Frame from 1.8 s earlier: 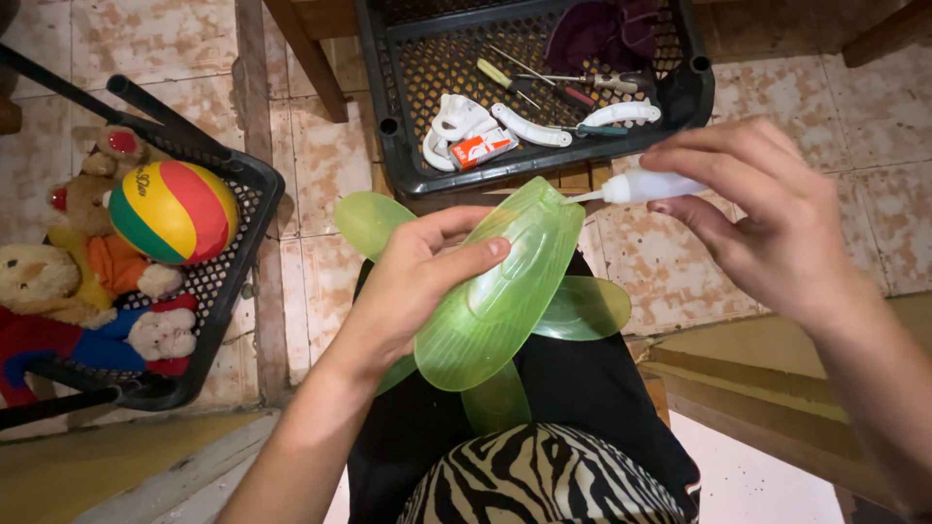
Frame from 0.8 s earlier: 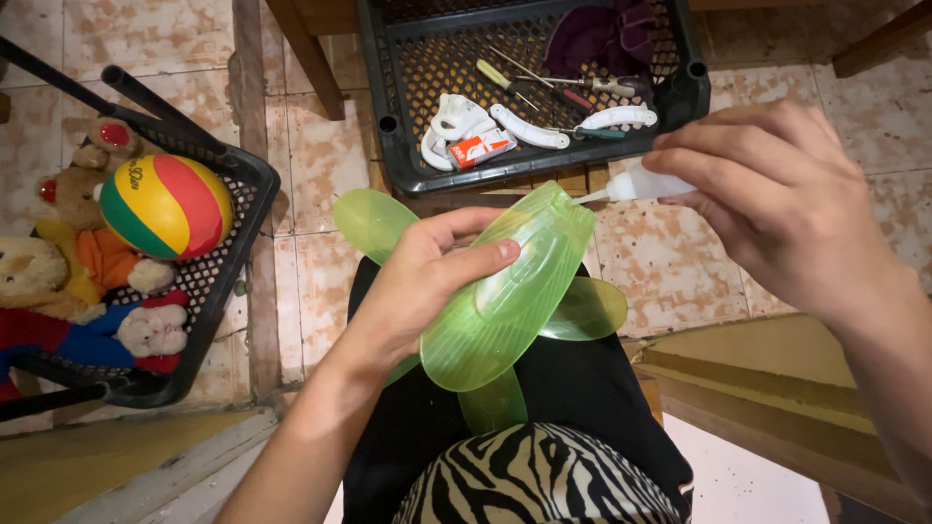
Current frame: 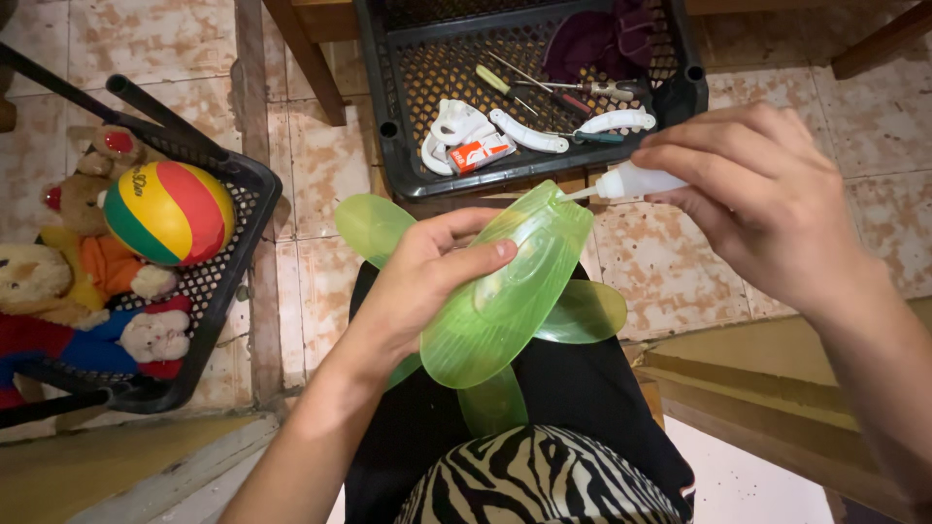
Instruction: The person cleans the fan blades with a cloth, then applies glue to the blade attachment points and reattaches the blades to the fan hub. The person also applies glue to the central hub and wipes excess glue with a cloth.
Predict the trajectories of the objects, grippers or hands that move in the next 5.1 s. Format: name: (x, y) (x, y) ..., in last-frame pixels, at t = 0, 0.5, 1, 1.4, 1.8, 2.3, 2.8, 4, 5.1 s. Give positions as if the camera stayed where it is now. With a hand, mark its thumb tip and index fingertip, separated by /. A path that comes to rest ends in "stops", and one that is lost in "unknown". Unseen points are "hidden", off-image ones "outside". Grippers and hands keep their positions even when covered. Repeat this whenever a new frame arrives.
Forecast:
detachable translucent green fan blade: (505, 287) (504, 287) (501, 285) (500, 282) (500, 284) (498, 283) (487, 264) (487, 260) (537, 243)
small white glue bottle: (642, 179) (644, 186) (644, 183) (657, 183) (645, 179) (640, 172) (622, 173) (580, 192) (575, 181)
left hand: (511, 249)/(530, 223) (506, 248)/(528, 225) (503, 247)/(524, 222) (501, 246)/(522, 220) (504, 247)/(523, 223) (499, 244)/(519, 219) (487, 222)/(506, 203) (483, 220)/(498, 206) (451, 243)/(449, 223)
right hand: (659, 195)/(652, 155) (656, 202)/(650, 160) (666, 195)/(654, 153) (675, 200)/(665, 157) (678, 191)/(655, 158) (646, 190)/(641, 150) (620, 187)/(627, 166) (575, 203)/(594, 185) (569, 250)/(558, 241)

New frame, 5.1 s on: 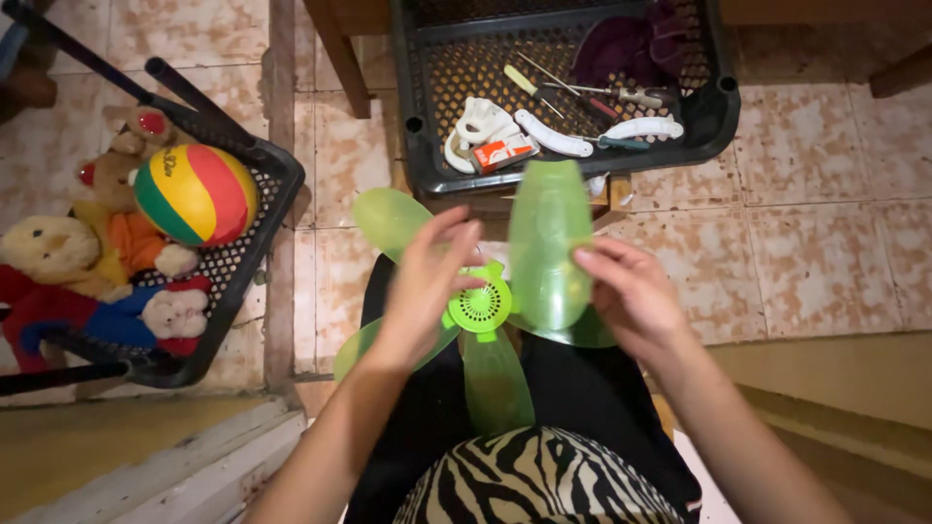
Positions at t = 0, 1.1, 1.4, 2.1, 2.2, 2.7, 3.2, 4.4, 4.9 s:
detachable translucent green fan blade: (550, 245) (642, 171) (595, 190) (642, 172) (643, 176) (635, 174) stops
small green and white ceiling fan: (479, 303) (441, 231) (445, 243) (490, 241) (492, 243) (489, 247) (488, 248) (496, 244) (497, 245)
left hand: (466, 238)/(464, 219) (427, 259)/(440, 255) (425, 256)/(447, 263) (458, 260)/(485, 266) (459, 261)/(485, 266) (455, 264)/(481, 276) (453, 264)/(482, 267) (463, 261)/(492, 259) (465, 262)/(486, 254)
right hand: (582, 254)/(571, 244) (676, 174)/(646, 163) (614, 212)/(601, 176) (687, 184)/(638, 192) (675, 181)/(636, 197) (651, 186)/(632, 202) (637, 190)/(619, 202) (625, 213)/(563, 219) (620, 210)/(562, 222)

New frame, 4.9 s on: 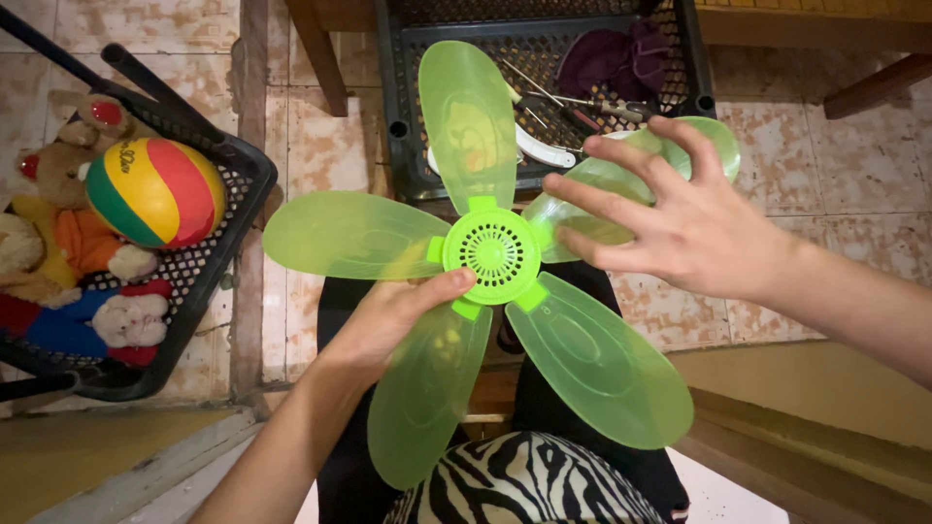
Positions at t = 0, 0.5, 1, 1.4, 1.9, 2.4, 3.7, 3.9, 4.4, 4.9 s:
detachable translucent green fan blade: (631, 189) (642, 201) (638, 203) (630, 204) (623, 161) (611, 132) (562, 104) (570, 111) (677, 181) (699, 339)
small green and white ceiling fan: (492, 256) (504, 264) (499, 267) (502, 264) (497, 248) (494, 236) (511, 267) (515, 270) (504, 271) (515, 284)
left hand: (463, 273)/(481, 265) (473, 284)/(489, 270) (476, 288)/(485, 258) (479, 288)/(483, 256) (480, 276)/(475, 241) (481, 266)/(475, 232) (501, 300)/(491, 261) (504, 306)/(491, 261) (491, 306)/(478, 262) (488, 327)/(491, 266)
right hand: (617, 227)/(564, 237) (622, 240)/(580, 248) (636, 220)/(547, 243) (625, 248)/(555, 238) (623, 247)/(548, 209) (607, 241)/(540, 190) (527, 217)/(618, 126) (541, 216)/(626, 103) (619, 241)/(624, 200) (602, 312)/(594, 280)

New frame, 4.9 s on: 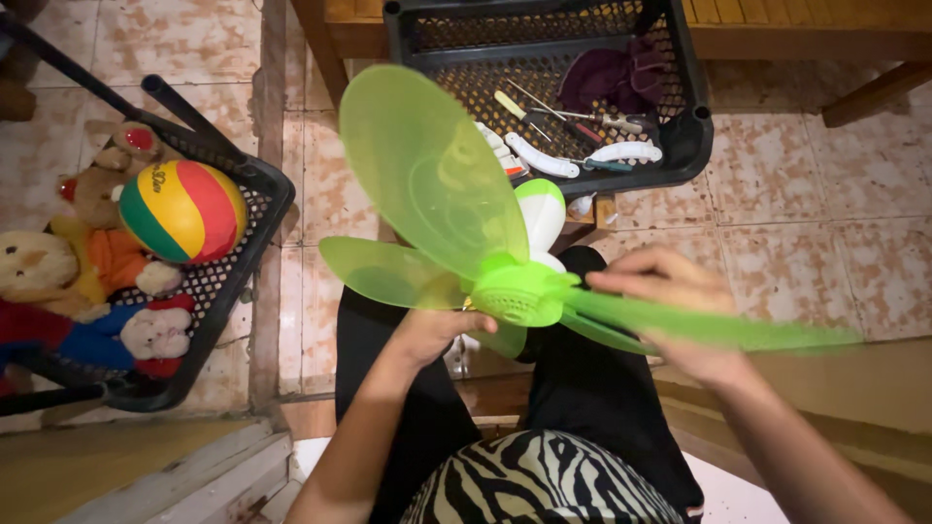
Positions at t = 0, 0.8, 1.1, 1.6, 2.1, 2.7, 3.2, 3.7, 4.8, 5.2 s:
detachable translucent green fan blade: (699, 323) (652, 449) (612, 429) (594, 423) (603, 425) (606, 429) (614, 434) (611, 440) (614, 431) (621, 434)
small green and white ceiling fan: (521, 284) (532, 290) (528, 284) (520, 269) stops
left hand: (497, 326)/(497, 268) (505, 310)/(496, 247) (505, 326)/(513, 264) (522, 302)/(513, 260) (526, 305)/(495, 234) (522, 307)/(483, 233) (516, 316)/(496, 242) (517, 321)/(480, 239) stops
right hand: (604, 303)/(595, 273) (581, 352)/(577, 312) (581, 350)/(567, 308) (574, 353)/(568, 311) (572, 361)/(589, 337) (566, 364)/(587, 332) (570, 352)/(587, 332) (573, 352)/(588, 341) (580, 361)/(591, 336) (581, 360)/(585, 331)

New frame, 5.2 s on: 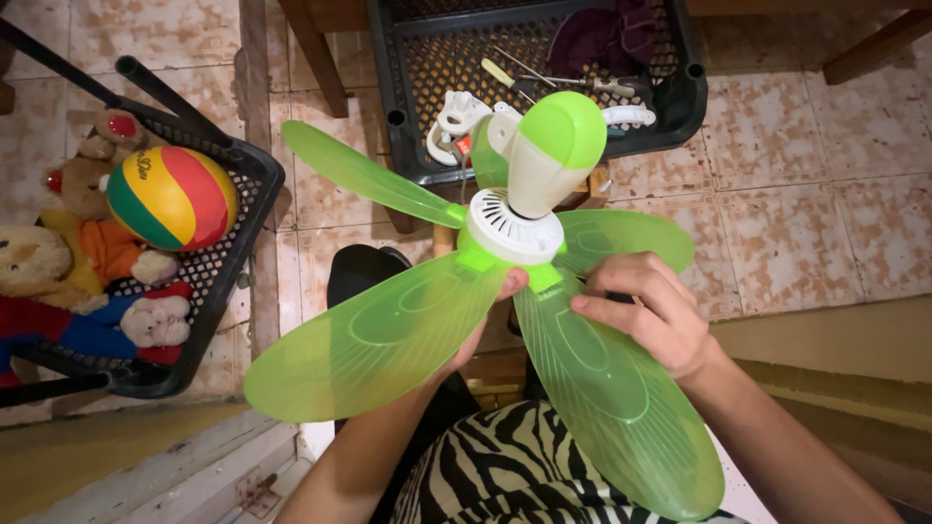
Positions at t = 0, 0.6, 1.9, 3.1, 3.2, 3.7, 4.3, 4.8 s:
detachable translucent green fan blade: (617, 396) (630, 393) (603, 384) (573, 345) (559, 344) (537, 333) (450, 308) (460, 273)
small green and white ceiling fan: (513, 233) (516, 231) (508, 241) (504, 205) (506, 200) (495, 201) (355, 196) (346, 169)
left hand: (512, 281)/(474, 206) (520, 280)/(481, 206) (516, 274)/(507, 227) (538, 256)/(508, 198) (528, 253)/(500, 198) (511, 252)/(492, 202) (386, 242)/(378, 213) (382, 213)/(371, 196)
right hand: (576, 323)/(579, 292) (576, 327)/(587, 291) (558, 305)/(566, 293) (555, 256)/(543, 247) (543, 252)/(532, 249) (520, 250)/(507, 249) (651, 168)/(639, 169) (557, 195)/(578, 192)

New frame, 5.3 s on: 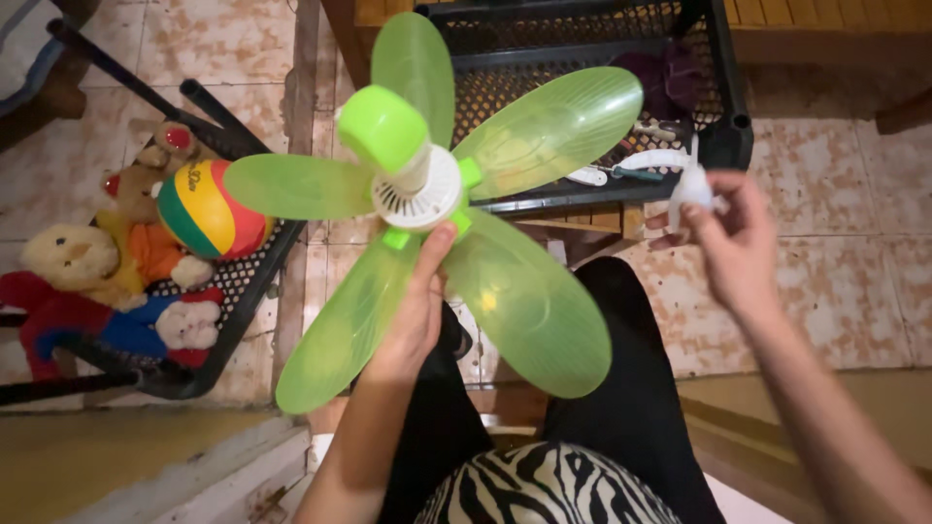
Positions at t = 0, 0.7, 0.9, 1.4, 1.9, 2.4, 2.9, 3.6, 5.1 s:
detachable translucent green fan blade: (527, 303) (579, 345) (581, 345) (586, 346) (590, 351) (592, 355) (590, 364) (603, 360) (526, 307)
small white glue bottle: (692, 194) (620, 241) (613, 245) (614, 261) (617, 267) (622, 269) (632, 267) (625, 280) (614, 230)
small green and white ceiling fan: (418, 188) (460, 202) (463, 201) (465, 201) (472, 206) (473, 212) (484, 210) (484, 213) (419, 194)
left hand: (446, 233)/(429, 199) (489, 254)/(480, 217) (490, 255)/(485, 213) (495, 253)/(489, 212) (497, 260)/(494, 221) (497, 262)/(494, 225) (502, 268)/(493, 224) (505, 268)/(504, 224) (445, 240)/(439, 218)
right hand: (689, 210)/(695, 189) (623, 267)/(608, 219) (617, 273)/(607, 223) (623, 286)/(610, 237) (624, 292)/(609, 245) (628, 292)/(618, 251) (637, 290)/(629, 242) (635, 315)/(618, 261) (606, 235)/(620, 228)

